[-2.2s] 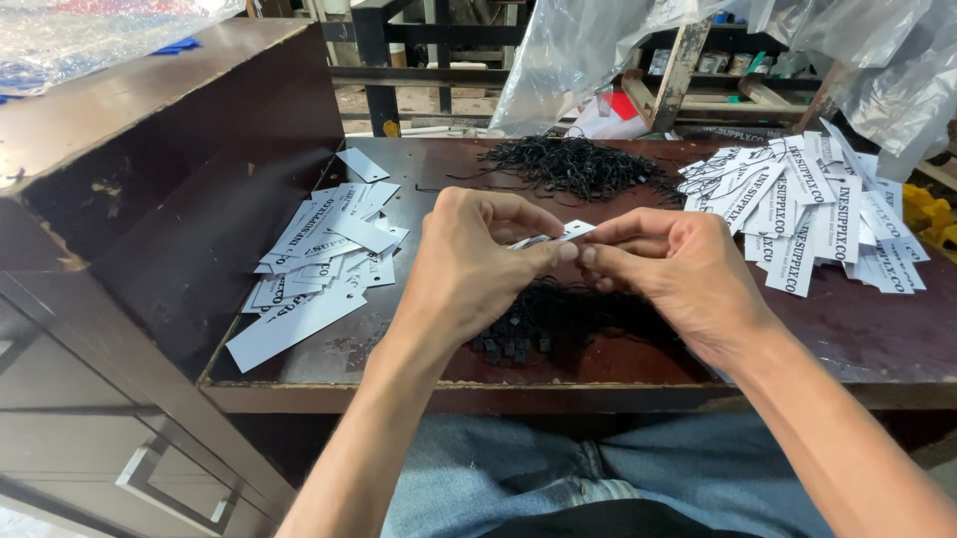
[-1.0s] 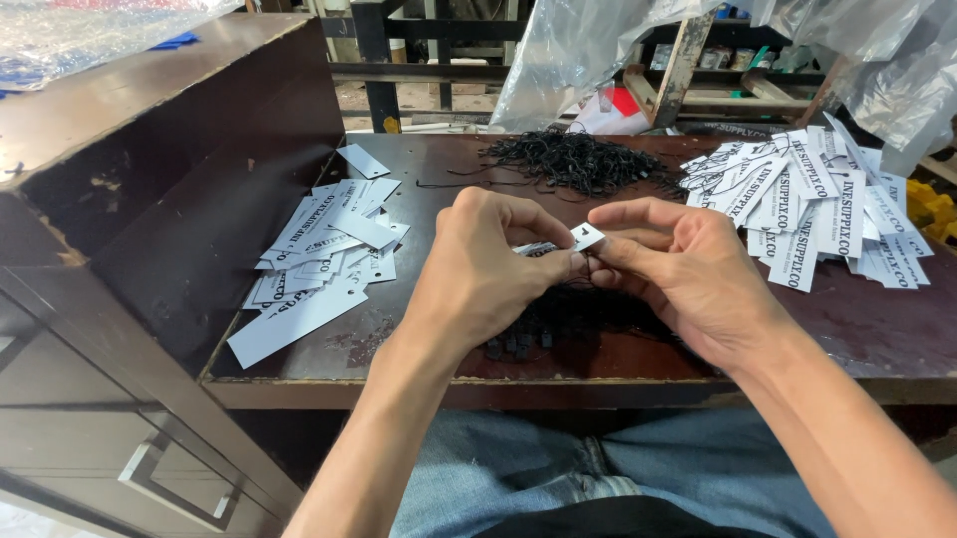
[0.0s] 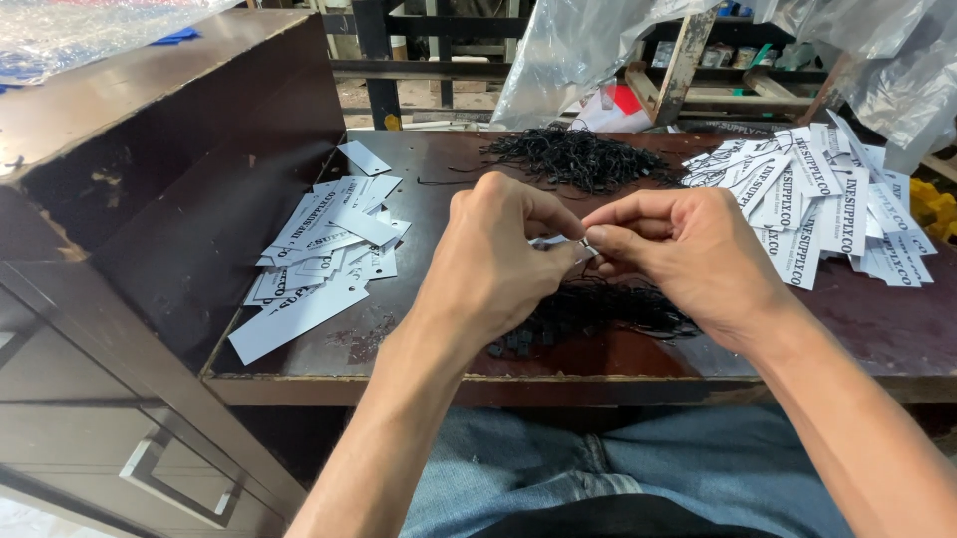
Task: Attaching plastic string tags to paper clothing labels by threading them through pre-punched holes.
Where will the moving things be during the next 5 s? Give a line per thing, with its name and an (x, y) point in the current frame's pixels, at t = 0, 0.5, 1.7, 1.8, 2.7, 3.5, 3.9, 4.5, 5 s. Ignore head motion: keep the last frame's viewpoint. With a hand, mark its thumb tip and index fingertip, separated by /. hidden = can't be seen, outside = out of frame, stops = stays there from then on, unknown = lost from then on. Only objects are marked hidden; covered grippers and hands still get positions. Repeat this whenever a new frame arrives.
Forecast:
white paper clothing label: (556, 247) (554, 257) (519, 227) (513, 226) (482, 202) (600, 150) (842, 127) (836, 152) (836, 152)
pile of black strings: (576, 157) (576, 157) (576, 157) (576, 157) (576, 157) (576, 157) (576, 157) (576, 157) (514, 168)
black string tag: (586, 247) (596, 247) (585, 185) (582, 184) (487, 165) (757, 116) (845, 100) hidden hidden
left hand: (575, 243)/(590, 243) (577, 226)/(576, 218) (519, 196)/(504, 175) (513, 196)/(498, 175) (463, 173)/(452, 160) (520, 156)/(497, 141) (421, 212)/(429, 220) (432, 221)/(438, 225) (432, 222)/(440, 223)
right hand: (584, 238)/(573, 233) (597, 213)/(588, 207) (659, 193)/(649, 178) (661, 192)/(657, 178) (668, 217)/(656, 200) (650, 205)/(633, 198) (857, 159)/(859, 166) (624, 159)/(647, 132) (538, 183)/(535, 169)

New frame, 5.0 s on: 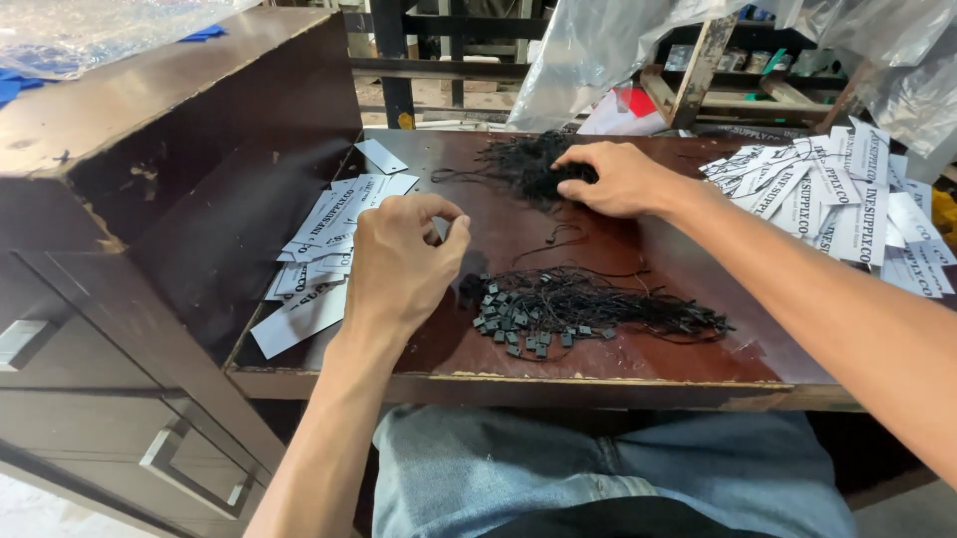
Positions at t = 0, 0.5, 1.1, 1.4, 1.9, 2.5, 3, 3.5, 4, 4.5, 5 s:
white paper clothing label: hidden hidden hidden hidden hidden hidden hidden hidden hidden (390, 167) (454, 217)
pile of black strings: (544, 167) (535, 197) (542, 195) (542, 195) (542, 195) (547, 187) stops
black string tag: hidden hidden hidden hidden hidden hidden hidden (447, 184) (583, 199) (610, 216) (598, 208)
left hand: (458, 220)/(465, 221) (456, 224)/(465, 223) (455, 235)/(464, 237) (459, 233)/(465, 235) (459, 235)/(466, 239) (458, 237)/(467, 242) (456, 236)/(463, 237) (448, 228)/(458, 230) (381, 253)/(399, 213) (411, 192)/(427, 196) (461, 164)/(477, 160)
right hand: (558, 183)/(555, 169) (506, 180)/(509, 162) (643, 196)/(636, 180) (637, 160)/(625, 150) (576, 213)/(567, 199) (602, 173)/(596, 161) (476, 201)/(470, 195) (455, 198)/(467, 204) (575, 178)/(587, 181) (616, 206)/(614, 189) (605, 190)/(610, 166)

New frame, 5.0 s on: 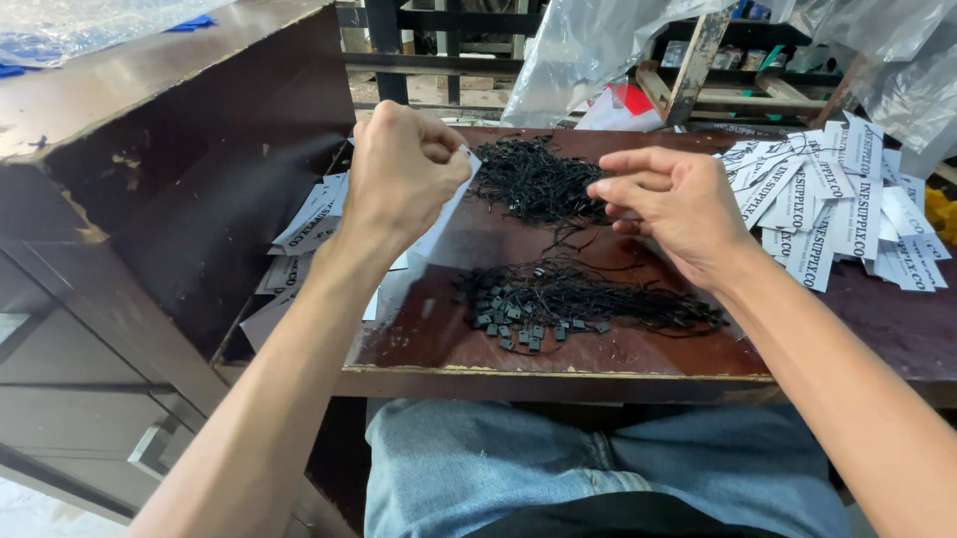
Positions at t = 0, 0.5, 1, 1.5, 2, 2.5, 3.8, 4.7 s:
white paper clothing label: (444, 214) (520, 217) (508, 179) (482, 163) stops
black string tag: (589, 205) (553, 201) (557, 213) (529, 204) (528, 203) (525, 208) (542, 177) (554, 141)
left hand: (452, 160)/(468, 156) (510, 174)/(508, 160) (472, 163)/(456, 154) (499, 174)/(463, 154) (505, 184)/(463, 161) (509, 193)/(467, 159) (480, 176)/(467, 164) (483, 179)/(468, 165)
right hand: (596, 186)/(601, 163) (558, 191)/(555, 171) (548, 196)/(547, 180) (528, 196)/(536, 163) (525, 193)/(545, 154) (523, 194)/(540, 156) (554, 161)/(552, 162) (589, 137)/(586, 129)

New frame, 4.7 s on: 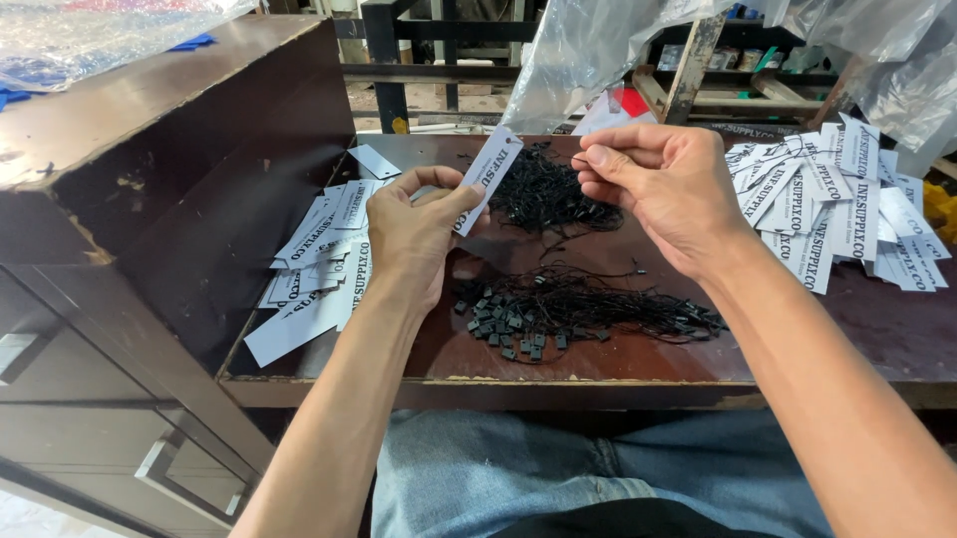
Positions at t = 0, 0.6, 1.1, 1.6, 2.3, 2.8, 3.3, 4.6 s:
white paper clothing label: (484, 179) (473, 165) (468, 159) (467, 156) (501, 154) (690, 103) (734, 162) (700, 170)
black string tag: (550, 151) (538, 141) (501, 125) (483, 130) (512, 118) (703, 74) hidden hidden
left hand: (481, 189)/(465, 176) (474, 182)/(466, 168) (468, 186)/(462, 169) (469, 180)/(461, 170) (498, 182)/(492, 171) (501, 173)/(501, 175) (475, 163)/(486, 179) (456, 182)/(466, 189)
right hand: (585, 146)/(582, 138) (591, 153)/(587, 144) (609, 170)/(605, 161) (594, 207)/(593, 192) (510, 213)/(510, 210) (675, 163)/(676, 159) (731, 170)/(737, 185) (536, 241)/(540, 255)

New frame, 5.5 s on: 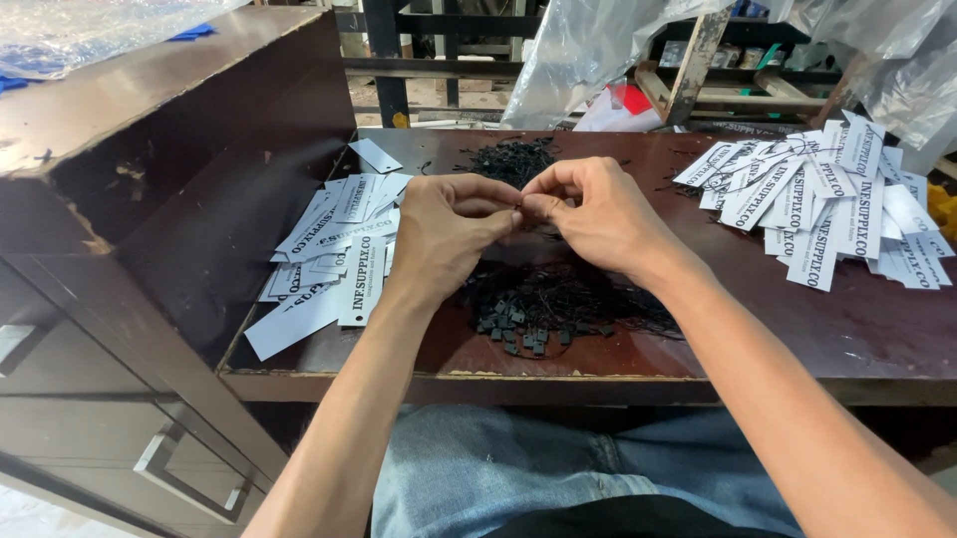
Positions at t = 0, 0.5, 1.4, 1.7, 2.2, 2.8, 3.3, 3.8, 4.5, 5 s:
white paper clothing label: (360, 276) (360, 276) (381, 238) (405, 249) (455, 231) (514, 209) (524, 203) (523, 196) (527, 198) (541, 180)
black string tag: (522, 211) (511, 220) (547, 218) (548, 223) (550, 221) (553, 203) (558, 195) (555, 191) stops
left hand: (522, 216)/(525, 194) (480, 206)/(480, 189) (364, 258)/(364, 226) (366, 224)/(350, 155) (504, 199)/(512, 211) (521, 206)/(520, 176) (541, 215)/(538, 184) (540, 202)/(534, 165) (540, 204)/(544, 175) (534, 195)/(536, 169)
right hand: (521, 200)/(521, 202) (513, 216)/(513, 218) (557, 206)/(546, 201) (550, 212)/(551, 207) (555, 215)/(552, 214) (555, 190)/(548, 193) (560, 173)/(553, 179) (559, 181)/(551, 187) stops

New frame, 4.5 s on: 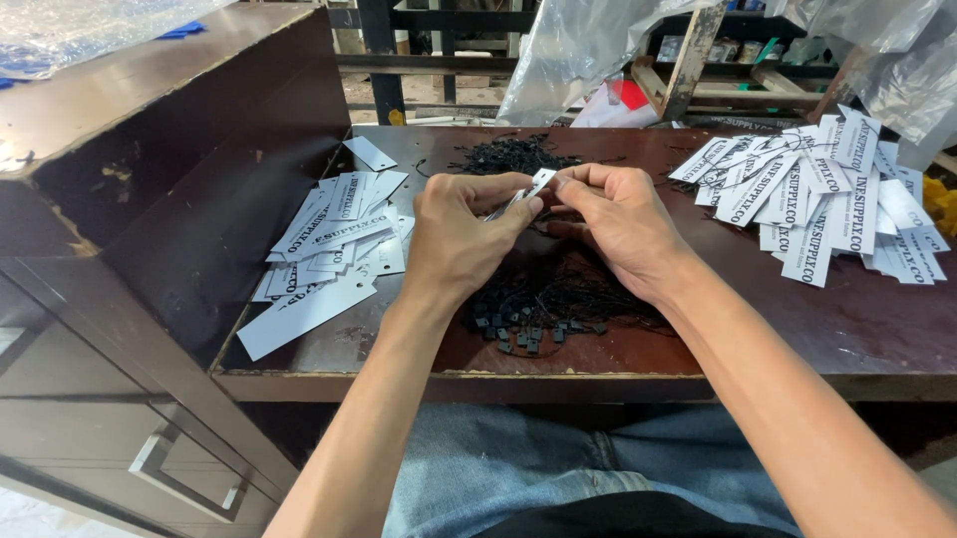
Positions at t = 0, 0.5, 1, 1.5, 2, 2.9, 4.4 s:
white paper clothing label: (520, 196) (534, 177) (536, 179) (535, 192) (518, 214) (528, 230) (525, 218)
black string tag: (550, 190) (544, 188) (546, 188) (550, 192) (539, 195) (534, 192) (526, 165)
left hand: (532, 202)/(537, 172) (526, 192)/(529, 166) (529, 193)/(531, 170) (539, 201)/(539, 173) (541, 219)/(539, 184) (525, 209)/(521, 189) (515, 197)/(508, 185)
right hand: (550, 178)/(540, 185) (551, 174)/(539, 184) (555, 173)/(545, 181) (547, 180)/(537, 184) (536, 172)/(538, 187) (527, 172)/(532, 172) (524, 157)/(533, 141)

